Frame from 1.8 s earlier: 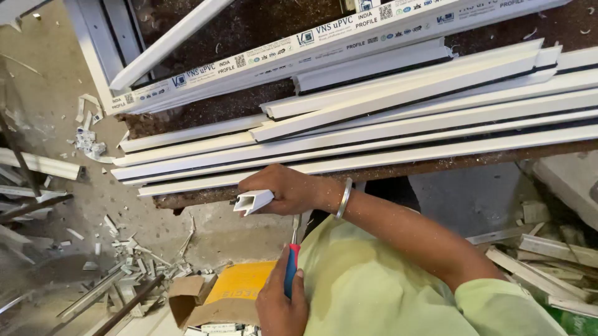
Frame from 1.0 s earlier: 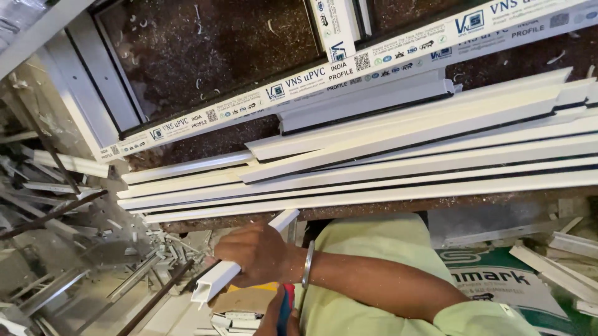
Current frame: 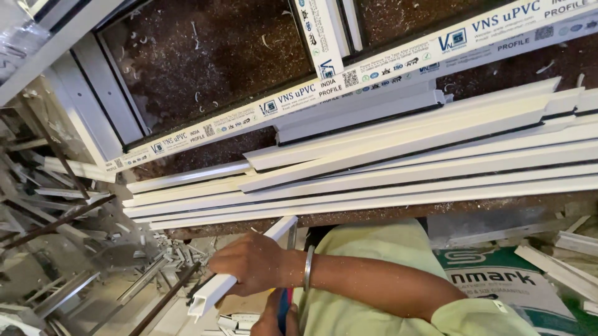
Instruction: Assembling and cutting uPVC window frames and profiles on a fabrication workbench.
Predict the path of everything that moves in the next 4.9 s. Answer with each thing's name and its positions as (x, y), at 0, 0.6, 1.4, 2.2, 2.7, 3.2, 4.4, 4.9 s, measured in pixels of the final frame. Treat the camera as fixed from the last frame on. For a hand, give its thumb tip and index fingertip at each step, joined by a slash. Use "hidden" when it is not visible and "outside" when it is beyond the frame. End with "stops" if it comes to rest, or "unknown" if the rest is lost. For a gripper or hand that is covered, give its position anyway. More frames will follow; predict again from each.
chisel with red and blue handle: (286, 293) (279, 304) (293, 290) (292, 300) hidden hidden hidden hidden
short white uPVC bead with black gasket: (243, 263) (247, 260) (224, 262) (242, 273) (274, 243) (432, 217) (530, 93) (547, 85)
right hand: (219, 293)/(228, 273) (228, 289)/(228, 270) (201, 283)/(201, 267) (221, 289)/(217, 271) (213, 287)/(214, 270) (447, 203)/(430, 206) outside outside

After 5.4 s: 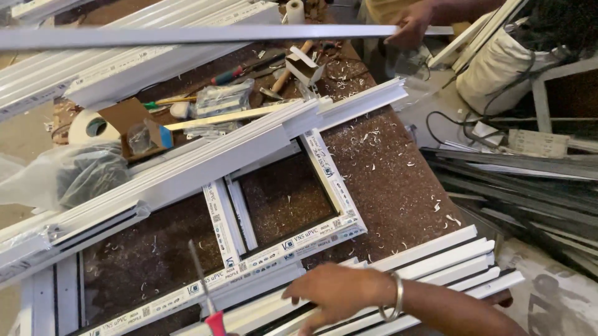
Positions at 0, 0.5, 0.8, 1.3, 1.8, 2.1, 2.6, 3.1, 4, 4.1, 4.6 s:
chisel with red and blue handle: (211, 313) outside outside outside outside outside outside outside outside outside outside
short white uPVC bead with black gasket: (326, 291) (324, 287) outside outside outside outside outside outside outside outside outside
left hand: (246, 317)/(253, 329) outside outside outside outside outside outside outside outside outside outside
right hand: (303, 333)/(291, 297) (314, 293)/(308, 292) outside outside outside outside outside outside outside outside outside

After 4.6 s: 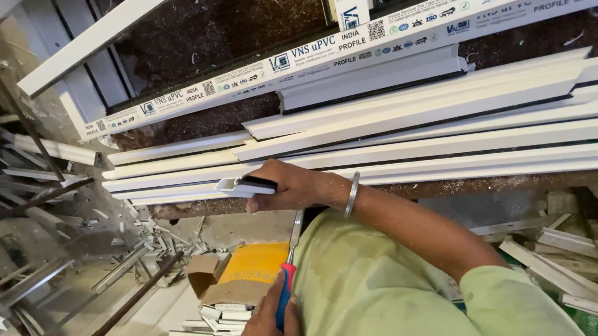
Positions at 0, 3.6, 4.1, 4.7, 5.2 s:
chisel with red and blue handle: (289, 267) hidden hidden hidden (310, 273)
short white uPVC bead with black gasket: (249, 188) (379, 91) stops
short white uPVC bead with black gasket: (372, 86) (439, 44) (317, 193) (293, 183) (293, 175)
right hand: (250, 210)/(256, 199) (477, 89)/(491, 63) (311, 201)/(320, 200) (283, 197)/(302, 195) (286, 182)/(294, 182)

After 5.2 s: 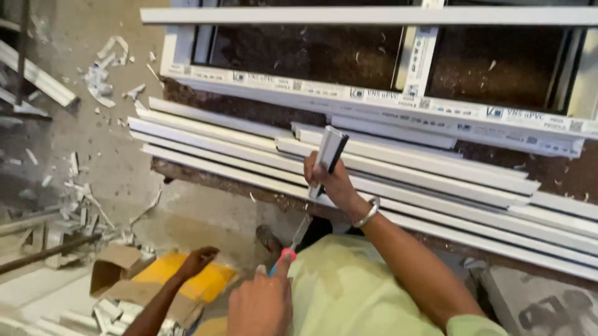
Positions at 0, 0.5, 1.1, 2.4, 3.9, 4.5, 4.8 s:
chisel with red and blue handle: (289, 253) (286, 246) (276, 255) (268, 246) (260, 234) (266, 232) (268, 222)
short white uPVC bead with black gasket: (327, 162) (324, 180) (300, 174) (274, 175) (270, 150) (273, 154) (264, 163)
left hand: (288, 281)/(289, 247) (284, 270)/(283, 248) (275, 285)/(269, 254) (263, 274)/(260, 247) (254, 258)/(255, 233) (260, 256)/(259, 232) (264, 242)/(265, 216)
right hand: (319, 165)/(315, 173) (312, 187)/(315, 193) (278, 191)/(288, 187) (259, 188)/(264, 183) (264, 165)/(260, 158) (270, 169)/(264, 162) (263, 177)/(265, 171)

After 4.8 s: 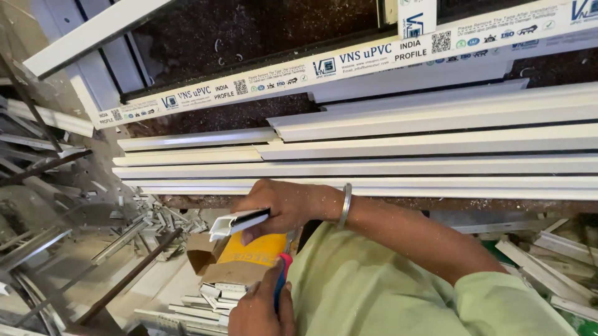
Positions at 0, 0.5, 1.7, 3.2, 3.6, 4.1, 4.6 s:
chisel with red and blue handle: (284, 261) (280, 244) (269, 226) (279, 284) (281, 278) (276, 272) (271, 271)
short white uPVC bead with black gasket: (241, 222) (243, 229) (309, 295) (235, 245) (233, 238) (224, 232) (222, 225)
left hand: (286, 288)/(278, 254) (279, 256)/(275, 245) (299, 270)/(288, 253) (285, 318)/(272, 290) (286, 315)/(274, 282) (277, 304)/(268, 275) (272, 302)/(265, 270)
right hand: (245, 245)/(248, 229) (248, 251)/(251, 235) (328, 294)/(332, 262) (236, 273)/(225, 241) (239, 259)/(219, 228) (232, 246)/(209, 226) (234, 231)/(209, 228)

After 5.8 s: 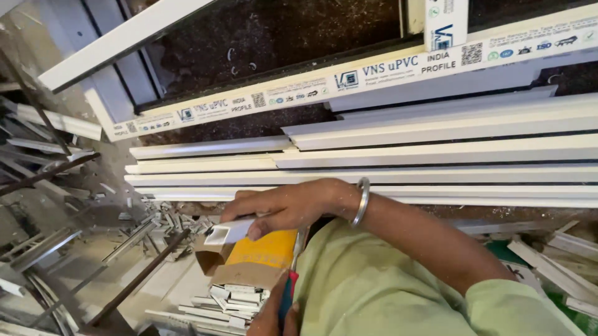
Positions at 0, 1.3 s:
short white uPVC bead with black gasket: (235, 231) (241, 256)
left hand: (292, 305)/(281, 273) (289, 287)/(282, 250)
right hand: (251, 240)/(223, 231) (257, 265)/(229, 256)

